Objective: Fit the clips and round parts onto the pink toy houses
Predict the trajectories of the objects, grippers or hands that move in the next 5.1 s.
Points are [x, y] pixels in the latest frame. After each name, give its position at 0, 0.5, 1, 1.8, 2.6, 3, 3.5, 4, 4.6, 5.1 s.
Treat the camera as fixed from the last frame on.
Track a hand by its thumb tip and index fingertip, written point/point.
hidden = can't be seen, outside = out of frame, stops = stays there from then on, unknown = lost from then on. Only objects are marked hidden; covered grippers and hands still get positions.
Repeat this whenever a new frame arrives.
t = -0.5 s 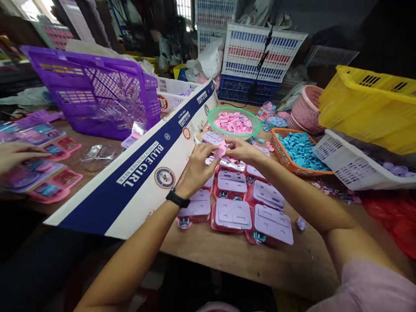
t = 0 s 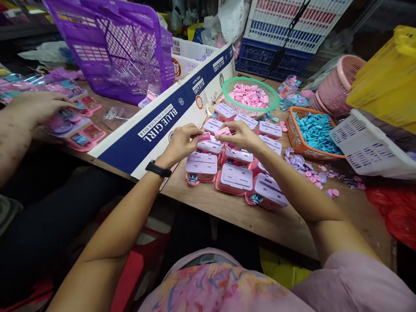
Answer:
bunch of pink clips: [226, 132] [228, 127] [214, 127] hidden hidden hidden hidden hidden hidden [220, 124]
pink clip: [205, 136] [212, 123] [207, 126] [206, 126] [205, 130] [203, 129] [203, 130] [204, 129] [207, 131] [207, 134]
left hand: [204, 136]/[209, 136] [207, 129]/[213, 130] [203, 131]/[208, 130] [203, 134]/[208, 124] [205, 135]/[206, 125] [205, 129]/[203, 132] [208, 130]/[202, 133] [209, 128]/[202, 133] [207, 131]/[204, 132] [204, 132]/[203, 129]
right hand: [213, 138]/[220, 138] [218, 130]/[220, 132] [210, 132]/[211, 131] [204, 124]/[208, 130] [210, 130]/[209, 129] [207, 129]/[208, 128] [207, 131]/[208, 130] [207, 131]/[206, 127] [209, 132]/[210, 129] [209, 126]/[215, 131]

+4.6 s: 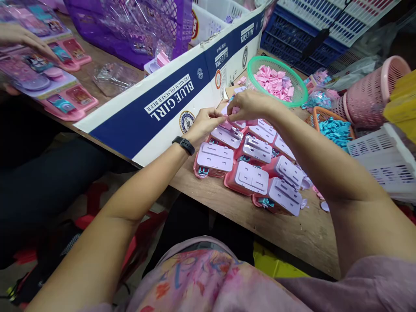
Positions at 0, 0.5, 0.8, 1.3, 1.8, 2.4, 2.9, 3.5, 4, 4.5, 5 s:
bunch of pink clips: hidden [249, 114] [247, 152] [245, 158] hidden hidden [249, 157] [290, 137] hidden hidden hidden
pink clip: hidden hidden hidden [226, 131] [216, 138] [213, 145] [212, 146] [215, 147] stops
pink clip: hidden hidden hidden hidden hidden hidden hidden [276, 134] [265, 137] [263, 139] [266, 142]
pink toy house with lilac panel: [214, 160] [214, 160] [214, 160] [214, 160] [214, 160] [214, 160] [222, 165] [250, 173] stops
left hand: [227, 118]/[224, 120] [226, 120]/[225, 116] [250, 147]/[241, 141] [221, 135]/[217, 138] [213, 137]/[209, 136] [215, 143]/[209, 143] [225, 144]/[222, 142] [269, 133]/[268, 134] [242, 148]/[262, 143] [241, 150]/[262, 145] [280, 169]/[283, 166]
right hand: [227, 120]/[228, 117] [236, 114]/[238, 121] [245, 125]/[234, 138] [231, 142]/[224, 146] [218, 141]/[223, 147] [218, 144]/[218, 146] [244, 136]/[235, 138] [276, 137]/[270, 138] [262, 136]/[258, 139] [261, 138]/[258, 140] [279, 133]/[269, 145]

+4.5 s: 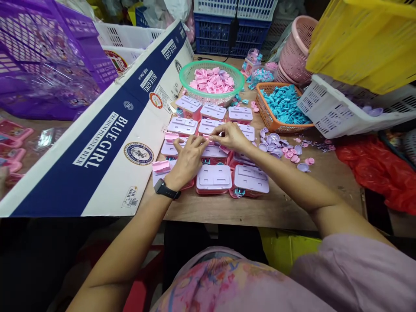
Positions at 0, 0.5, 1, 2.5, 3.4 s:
pink clip: hidden [227, 157] [211, 170] [211, 168] [206, 169]
pink toy house with lilac panel: [213, 179] [213, 179] [213, 179] [209, 181] [207, 185]
left hand: [194, 156]/[212, 143] [227, 160]/[229, 156] [207, 161]/[205, 173] [222, 195]/[202, 167] [192, 184]/[210, 165]
right hand: [208, 137]/[208, 139] [216, 127]/[217, 140] [214, 168]/[214, 167] [215, 164]/[218, 169] [208, 166]/[211, 171]

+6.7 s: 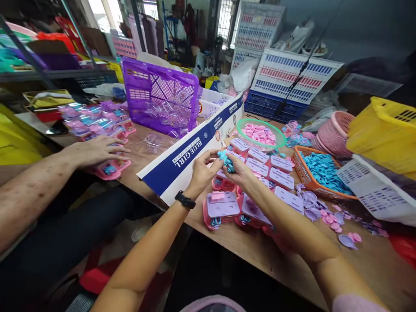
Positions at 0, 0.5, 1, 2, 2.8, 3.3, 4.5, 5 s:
bunch of blue clips: [227, 162] [242, 161] [249, 151] [241, 163] [240, 163] [252, 181] hidden hidden
blue clip: [222, 155] [225, 154] [235, 149] [232, 166] [231, 165] hidden [232, 165] [232, 165]
blue clip: hidden hidden hidden hidden hidden [251, 176] [235, 194] [232, 192]
pink toy house with lilac panel: [222, 208] [222, 208] [222, 208] [222, 208] [222, 208] [222, 208] [231, 210] [228, 207]
left hand: [223, 160]/[223, 152] [230, 155]/[224, 153] [242, 156]/[236, 148] [220, 166]/[229, 161] [221, 169]/[231, 171] [254, 181]/[251, 170] [226, 193]/[234, 190] [219, 204]/[235, 195]
right hand: [224, 154]/[225, 155] [227, 157]/[232, 166] [240, 150]/[239, 152] [237, 166]/[238, 167] [236, 164]/[234, 163] [241, 158]/[235, 171] [233, 191]/[233, 192] [232, 191]/[235, 194]

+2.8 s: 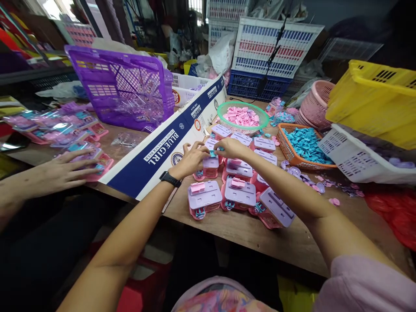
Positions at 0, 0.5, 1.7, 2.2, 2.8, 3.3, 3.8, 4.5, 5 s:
bunch of blue clips: [220, 149] [226, 167] hidden hidden hidden [255, 163] hidden hidden hidden
blue clip: hidden [221, 161] [211, 181] [210, 179] [210, 185] hidden hidden hidden [209, 183]
pink toy house with lilac panel: [204, 198] [204, 198] [208, 198] [207, 196] [211, 200] [214, 198] stops
left hand: [200, 159]/[211, 160] [227, 167]/[225, 156] [202, 183]/[211, 179] [199, 195]/[215, 184] [212, 185]/[219, 182] [256, 166]/[252, 164] [248, 162]/[248, 162] [234, 164]/[251, 166] [239, 163]/[250, 166]
right hand: [216, 151]/[214, 150] [210, 144]/[209, 159] [213, 179]/[214, 180] [212, 179]/[216, 182] [223, 148]/[218, 161] [252, 138]/[237, 157] [252, 158]/[249, 161] [250, 159]/[248, 161] [257, 148]/[252, 156]

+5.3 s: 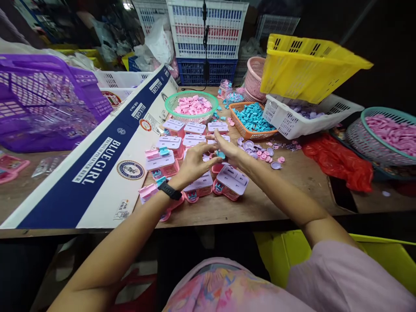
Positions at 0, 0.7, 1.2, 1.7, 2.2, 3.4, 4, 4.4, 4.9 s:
blue clip: [220, 155] [203, 170] [204, 170] hidden hidden [195, 173] stops
purple round part: hidden hidden hidden [246, 147] [239, 148] [150, 204] [157, 198] [154, 199] [153, 203]
pink toy house with lilac panel: [161, 198] [161, 198] [161, 198] [161, 198] [161, 198] [148, 202] [153, 201] stops
left hand: [220, 156]/[219, 149] [194, 176]/[205, 171] [195, 182]/[206, 174] [218, 170]/[225, 170] [228, 158]/[233, 148] [148, 211]/[149, 205] [150, 212]/[145, 197] [144, 215]/[155, 204] [152, 217]/[154, 205]
right hand: [214, 126]/[202, 138] [203, 167]/[203, 168] [214, 156]/[213, 158] [242, 154]/[241, 151] [241, 152]/[242, 156] [159, 209]/[157, 209] [168, 200]/[167, 201] [163, 202]/[163, 202] [160, 203]/[159, 205]

